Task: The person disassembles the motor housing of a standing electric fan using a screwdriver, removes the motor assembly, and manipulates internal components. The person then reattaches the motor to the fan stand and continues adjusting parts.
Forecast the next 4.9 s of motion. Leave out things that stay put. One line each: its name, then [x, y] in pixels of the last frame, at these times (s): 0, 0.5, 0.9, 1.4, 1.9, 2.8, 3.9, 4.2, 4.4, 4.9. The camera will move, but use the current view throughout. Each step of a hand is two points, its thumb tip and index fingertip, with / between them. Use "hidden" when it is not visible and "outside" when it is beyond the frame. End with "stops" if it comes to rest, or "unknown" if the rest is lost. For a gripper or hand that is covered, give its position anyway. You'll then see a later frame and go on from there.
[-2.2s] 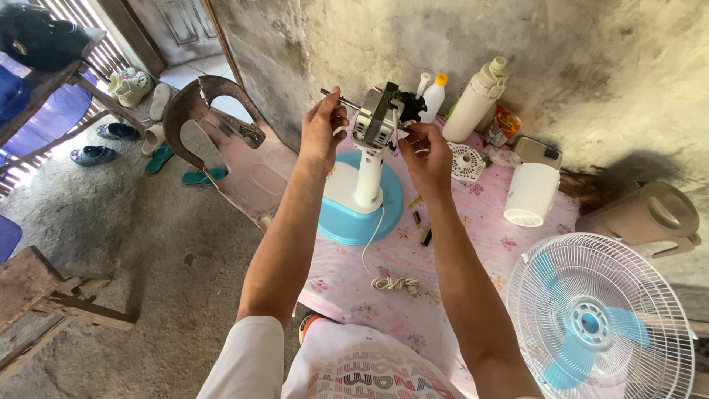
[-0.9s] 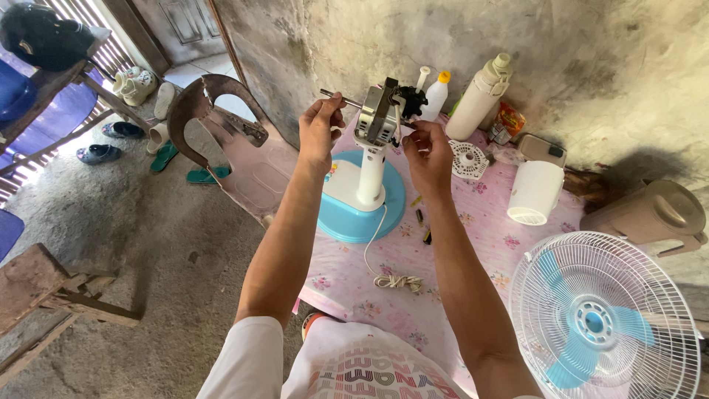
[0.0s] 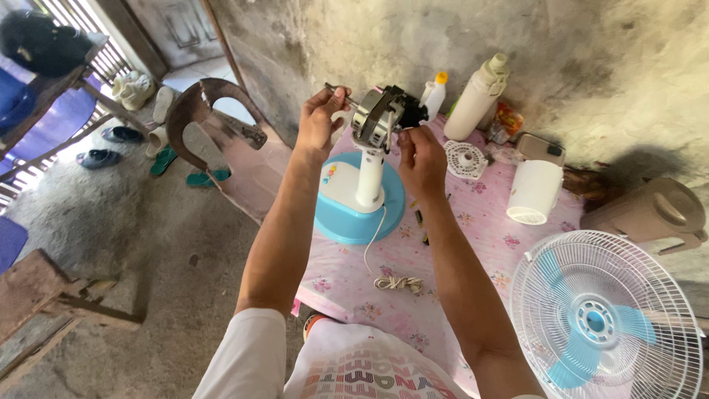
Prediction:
white fan stand with blue base: [361, 196] [361, 196] [361, 196] [352, 208] [360, 197] stops
black and yellow screwdriver: [427, 238] [427, 238] [427, 238] [427, 238] [439, 222] [440, 230] [447, 242] stops
left hand: [342, 90]/[348, 95] [333, 99]/[345, 101] [343, 146]/[352, 148] [369, 175]/[359, 157] [385, 212]/[369, 213] [405, 164]/[413, 158] [349, 133]/[342, 125] [341, 121]/[343, 124] [342, 116]/[342, 119] [359, 112]/[344, 123]
right hand: [403, 133]/[404, 139] [439, 130]/[398, 137] [400, 179]/[402, 185] [363, 197]/[382, 170] [398, 227]/[412, 206] [401, 239]/[411, 236] [369, 156]/[380, 146] [378, 153]/[391, 124] [374, 148]/[388, 119] [366, 149]/[390, 114]

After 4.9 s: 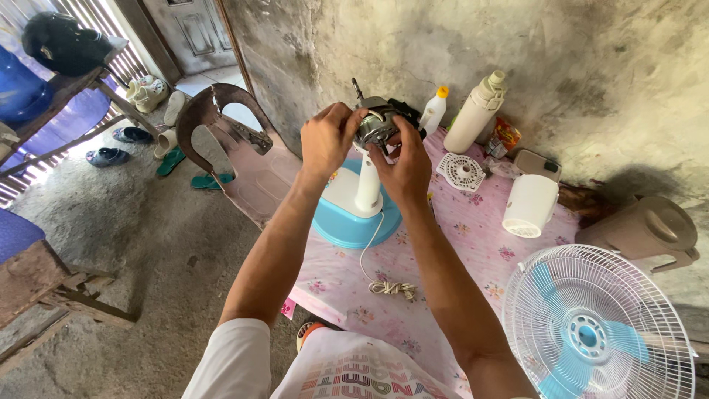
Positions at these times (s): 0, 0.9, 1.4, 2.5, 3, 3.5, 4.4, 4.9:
left hand: [364, 112]/[349, 122] [375, 101]/[372, 92] [372, 97]/[376, 90] [370, 98]/[383, 97] [362, 97]/[376, 96] [353, 95]/[363, 93] [350, 88]/[363, 91] [349, 85]/[357, 94]
right hand: [369, 148]/[394, 116] [384, 126]/[387, 108] [378, 109]/[399, 109] [397, 118]/[395, 111] [426, 112]/[427, 106] [403, 166]/[414, 125] [397, 150]/[406, 124] [382, 151]/[390, 121]

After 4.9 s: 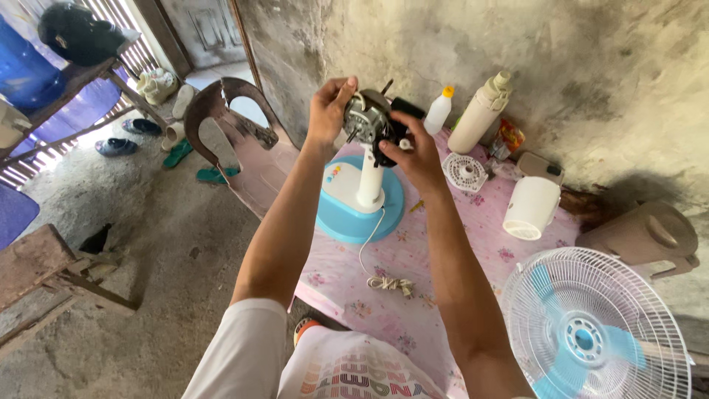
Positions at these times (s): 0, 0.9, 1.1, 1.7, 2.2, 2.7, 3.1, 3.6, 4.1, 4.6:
metal fan motor assembly: [369, 119] [370, 124] [376, 123] [375, 124] [376, 120] [387, 114] [385, 101] stops
left hand: [352, 81]/[360, 90] [352, 110]/[348, 106] [358, 118]/[350, 106] [355, 134]/[346, 129] [365, 135]/[350, 106] [382, 133]/[369, 110] [384, 124]/[365, 108] [381, 118]/[369, 107] [380, 120]/[370, 109] [359, 115]/[353, 119]
right hand: [382, 146]/[391, 117] [378, 144]/[390, 118] [380, 142]/[393, 111] [384, 141]/[394, 111] [389, 139]/[399, 108] [414, 131]/[432, 106] [398, 121]/[408, 108] [401, 122]/[405, 109] [402, 121]/[403, 109] [407, 118]/[416, 105]

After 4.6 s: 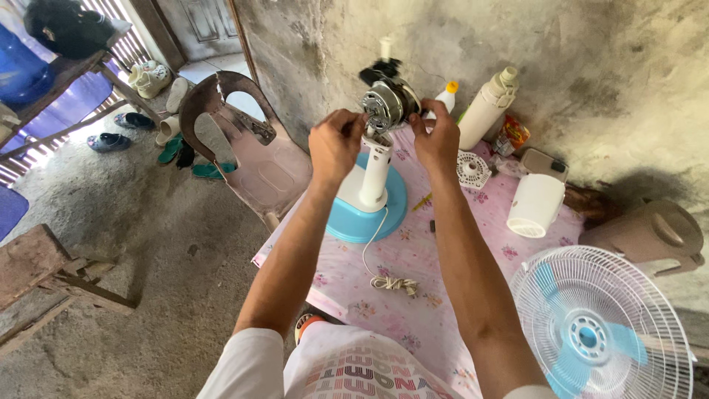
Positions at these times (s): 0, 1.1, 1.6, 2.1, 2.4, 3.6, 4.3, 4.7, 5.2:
metal fan motor assembly: [388, 102] [378, 98] [371, 98] [372, 96] [373, 94] [371, 99] [384, 95] [408, 95] [426, 93]
white fan stand with blue base: [366, 196] [366, 196] [366, 196] [366, 196] [366, 196] [366, 196] [366, 196] [383, 195] [347, 219]
left hand: [364, 114]/[358, 118] [379, 128]/[370, 128] [370, 141]/[372, 136] [365, 114]/[358, 99] [366, 112]/[358, 96] [358, 124]/[360, 125] [362, 133]/[362, 128] [414, 152]/[404, 143] [415, 148]/[400, 142]
right hand: [412, 115]/[421, 102] [400, 117]/[405, 98] [371, 123]/[396, 93] [380, 123]/[396, 92] [381, 122]/[397, 94] [382, 121]/[395, 96] [401, 117]/[411, 90] [426, 116]/[436, 89] [450, 112]/[458, 89]

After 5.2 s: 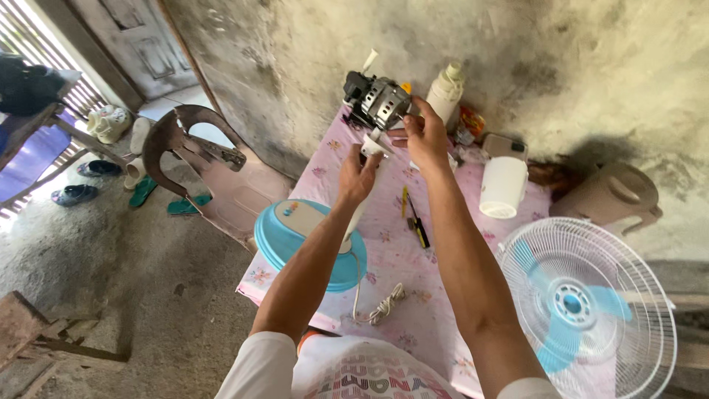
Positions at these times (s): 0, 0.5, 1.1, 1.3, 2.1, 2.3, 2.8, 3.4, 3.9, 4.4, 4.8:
metal fan motor assembly: [382, 102] [384, 107] [389, 108] [386, 108] [408, 131] [407, 134] [388, 126] [367, 117] [382, 119] [374, 115] [364, 116]
white fan stand with blue base: [329, 233] [327, 236] [324, 237] [322, 236] [312, 229] [313, 227] [316, 231] stops
left hand: [382, 154]/[368, 151] [396, 173]/[368, 154] [392, 177]/[368, 157] [392, 177]/[367, 154] [388, 188]/[371, 158] [384, 186]/[368, 155] [382, 183]/[359, 153] [378, 181]/[355, 150] [378, 183]/[354, 150] [371, 177]/[347, 150] [367, 180]/[348, 153]
right hand: [407, 116]/[411, 94] [408, 120]/[415, 101] [388, 126]/[414, 95] [392, 125]/[411, 94] [443, 122]/[432, 120] [451, 128]/[432, 132] [414, 128]/[408, 124] [368, 128]/[364, 120] [409, 115]/[406, 119] [405, 133]/[410, 121] [384, 134]/[390, 114]

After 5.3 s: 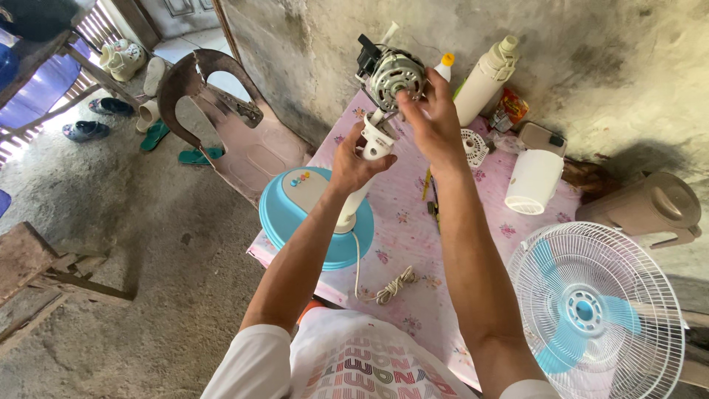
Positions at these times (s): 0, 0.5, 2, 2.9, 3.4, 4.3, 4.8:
metal fan motor assembly: [394, 80] [387, 84] [367, 97] [374, 92] [378, 91] [387, 81] [384, 84]
white fan stand with blue base: [332, 211] [333, 214] [340, 215] [339, 220] [347, 224] stops
left hand: [394, 161]/[377, 123] [395, 167]/[383, 129] [339, 92]/[362, 87] [337, 88]/[326, 60] [334, 73]/[333, 56] [344, 88]/[332, 58] [336, 88]/[330, 68]
right hand: [403, 96]/[421, 68] [417, 125]/[418, 69] [399, 133]/[398, 81] [415, 124]/[409, 77] [420, 120]/[411, 78] [424, 111]/[420, 70] [423, 113]/[417, 73]

